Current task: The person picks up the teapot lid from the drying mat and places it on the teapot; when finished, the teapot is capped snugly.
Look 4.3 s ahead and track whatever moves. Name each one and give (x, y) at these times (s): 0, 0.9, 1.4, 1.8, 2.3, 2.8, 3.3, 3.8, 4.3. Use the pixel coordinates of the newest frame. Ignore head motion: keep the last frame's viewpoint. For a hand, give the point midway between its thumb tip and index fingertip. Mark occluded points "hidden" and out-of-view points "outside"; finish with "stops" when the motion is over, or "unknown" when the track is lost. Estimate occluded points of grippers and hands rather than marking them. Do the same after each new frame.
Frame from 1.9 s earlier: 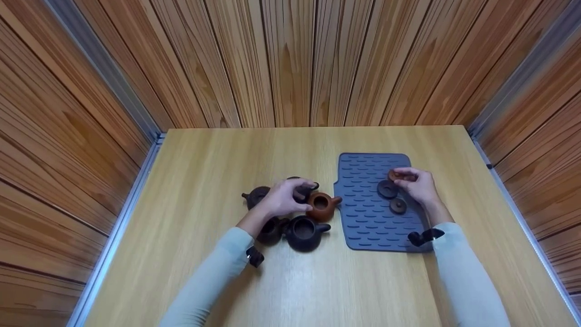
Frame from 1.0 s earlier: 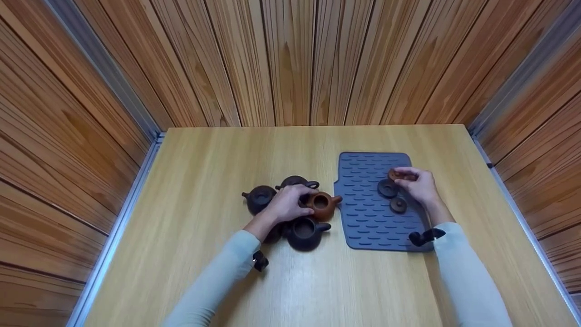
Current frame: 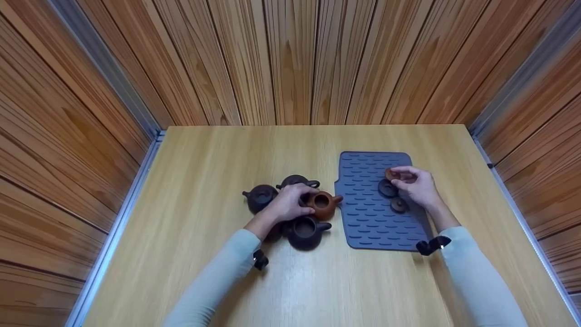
orange clay teapot lid: (391, 174) (369, 181) (351, 187) (338, 190) (328, 194) (324, 196) (322, 200) stops
right hand: (396, 176) (373, 182) (355, 189) (343, 193) (333, 197) (329, 199) (327, 202) stops

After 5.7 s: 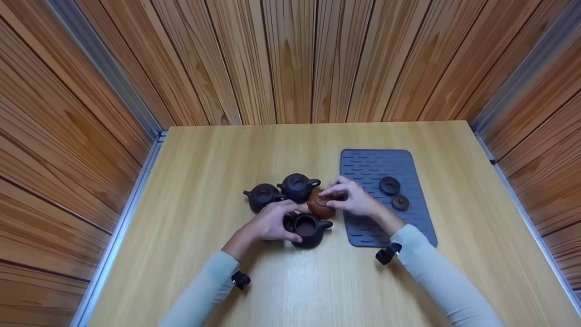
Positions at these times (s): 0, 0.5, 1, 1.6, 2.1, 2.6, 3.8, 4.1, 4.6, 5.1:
black teapot lid: (389, 185) (389, 185) (389, 185) (389, 185) (389, 185) (390, 185) (387, 185) (385, 183) (379, 182) (367, 187)
right hand: (326, 200) (333, 198) (354, 191) (384, 182) (392, 180) (393, 184) (393, 183) (390, 181) (383, 182) (370, 188)

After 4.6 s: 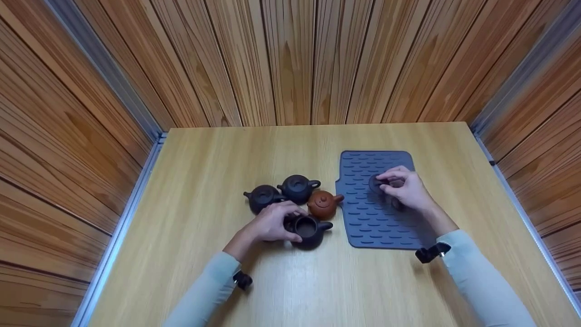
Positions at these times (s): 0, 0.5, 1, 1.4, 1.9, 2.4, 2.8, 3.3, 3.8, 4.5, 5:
black teapot lid: (379, 183) (367, 188) (350, 196) (337, 203) (319, 213) (310, 220) (307, 224) stops
left hand: (309, 229) (308, 229) (309, 228) (309, 228) (309, 228) (308, 228) (308, 228) (309, 228) (309, 227) (302, 223) (286, 222)
right hand: (383, 183) (370, 189) (354, 197) (341, 202) (324, 213) (314, 221) (311, 225) stops

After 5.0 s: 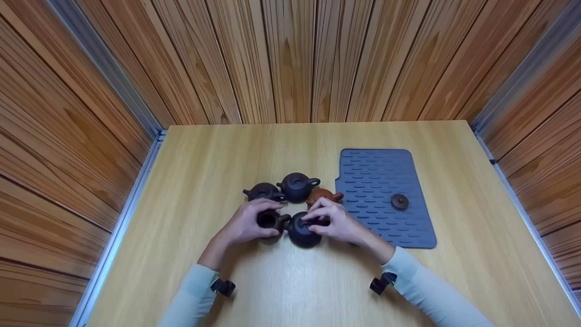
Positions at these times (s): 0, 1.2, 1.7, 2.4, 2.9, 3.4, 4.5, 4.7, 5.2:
left hand: (285, 220) (273, 224) stops
right hand: (310, 225) (315, 227) (333, 213) (370, 202) (391, 194) (398, 198) stops

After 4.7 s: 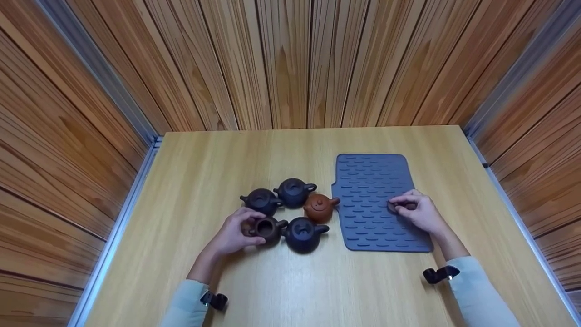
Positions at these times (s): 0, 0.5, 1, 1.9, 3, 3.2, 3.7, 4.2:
small dark brown teapot lid: (394, 206) (394, 205) (390, 203) (360, 200) (311, 208) (302, 211) (281, 221) (269, 222)
right hand: (397, 205) (397, 204) (392, 203) (361, 199) (314, 208) (304, 212) (285, 220) (274, 222)

